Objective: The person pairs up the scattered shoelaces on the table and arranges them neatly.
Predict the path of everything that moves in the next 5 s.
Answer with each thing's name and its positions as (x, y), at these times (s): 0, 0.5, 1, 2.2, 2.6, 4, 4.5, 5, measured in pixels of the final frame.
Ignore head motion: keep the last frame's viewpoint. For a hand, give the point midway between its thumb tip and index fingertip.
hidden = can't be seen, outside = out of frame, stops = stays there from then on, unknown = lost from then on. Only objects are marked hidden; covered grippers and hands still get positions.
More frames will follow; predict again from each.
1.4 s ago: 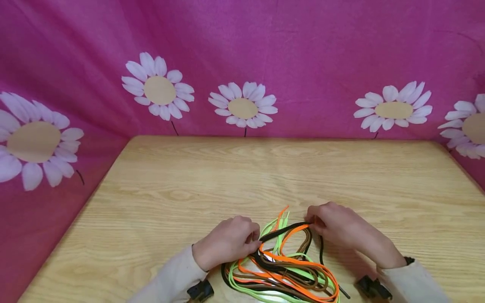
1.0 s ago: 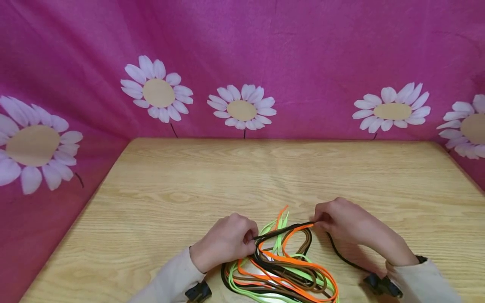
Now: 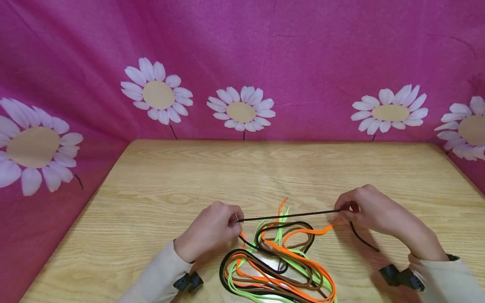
black shoelace: (265, 218) (265, 205) (265, 197) (279, 185) (281, 178) (289, 165) (295, 169) (292, 168)
left hand: (242, 221) (228, 207) (218, 198) (189, 182) (177, 171) (147, 155) (164, 161) (163, 162)
right hand: (338, 211) (356, 200) (368, 196) (394, 185) (406, 184) (426, 162) (435, 169) (425, 166)

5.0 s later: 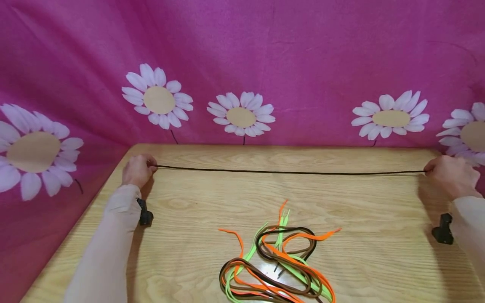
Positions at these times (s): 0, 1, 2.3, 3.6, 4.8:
black shoelace: (264, 258) (264, 258) (264, 258) (273, 235) (275, 218)
left hand: (163, 166) (162, 168) (185, 162) (251, 238) (249, 225)
right hand: (427, 171) (426, 175) (384, 176) (308, 232) (325, 208)

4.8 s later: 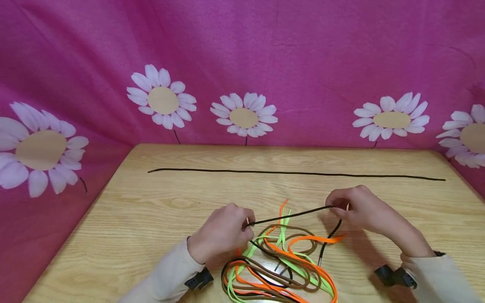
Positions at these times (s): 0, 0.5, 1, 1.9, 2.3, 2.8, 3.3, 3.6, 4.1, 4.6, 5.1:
black shoelace: (277, 218) (272, 211) (272, 206) (272, 200) (273, 197) (273, 191) (273, 190) (273, 189) (271, 194) (275, 195) (286, 192)
left hand: (252, 224) (248, 216) (243, 210) (239, 204) (235, 201) (227, 194) (225, 193) (221, 192) (208, 190) (196, 189) (187, 186)
right hand: (327, 207) (332, 203) (337, 200) (344, 195) (352, 192) (365, 188) (370, 185) (371, 185) (369, 195) (383, 200) (399, 195)

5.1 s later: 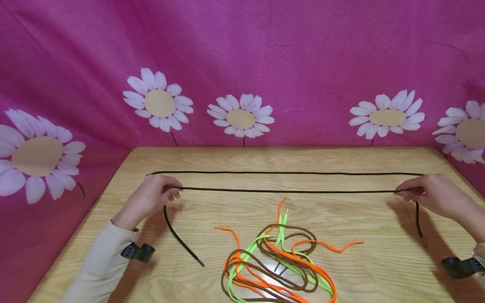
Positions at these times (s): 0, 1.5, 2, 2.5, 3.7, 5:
black shoelace: (284, 192) (297, 190) (297, 184) (296, 177) stops
left hand: (186, 188) (156, 177) (155, 175) stops

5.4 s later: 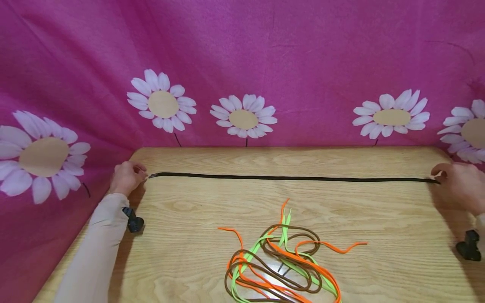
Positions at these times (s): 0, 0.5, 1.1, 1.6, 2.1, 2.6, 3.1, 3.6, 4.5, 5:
brown shoelace: (294, 267) (294, 267) (294, 267) (294, 267) (294, 267) (294, 267) (294, 268) (286, 234) (286, 214) (273, 202)
left hand: (153, 172) (171, 168) (205, 173) (236, 192) (259, 215) (269, 230) (270, 232) (270, 235) (270, 218) (256, 207)
right hand: (430, 177) (407, 177) (374, 184) (352, 192) (334, 200) (308, 222) (304, 229) (307, 232) (315, 215) (328, 205)

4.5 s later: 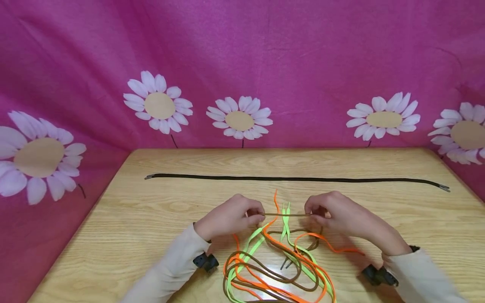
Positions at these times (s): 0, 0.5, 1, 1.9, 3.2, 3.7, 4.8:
brown shoelace: (282, 215) (269, 202) (263, 191) (258, 180) (264, 188) (287, 188) (294, 193)
left hand: (266, 218) (252, 207) (242, 196) (229, 185) (192, 179) (182, 177) (175, 181)
right hand: (310, 214) (322, 205) (330, 195) (352, 181) (399, 190) (411, 185) (420, 190)

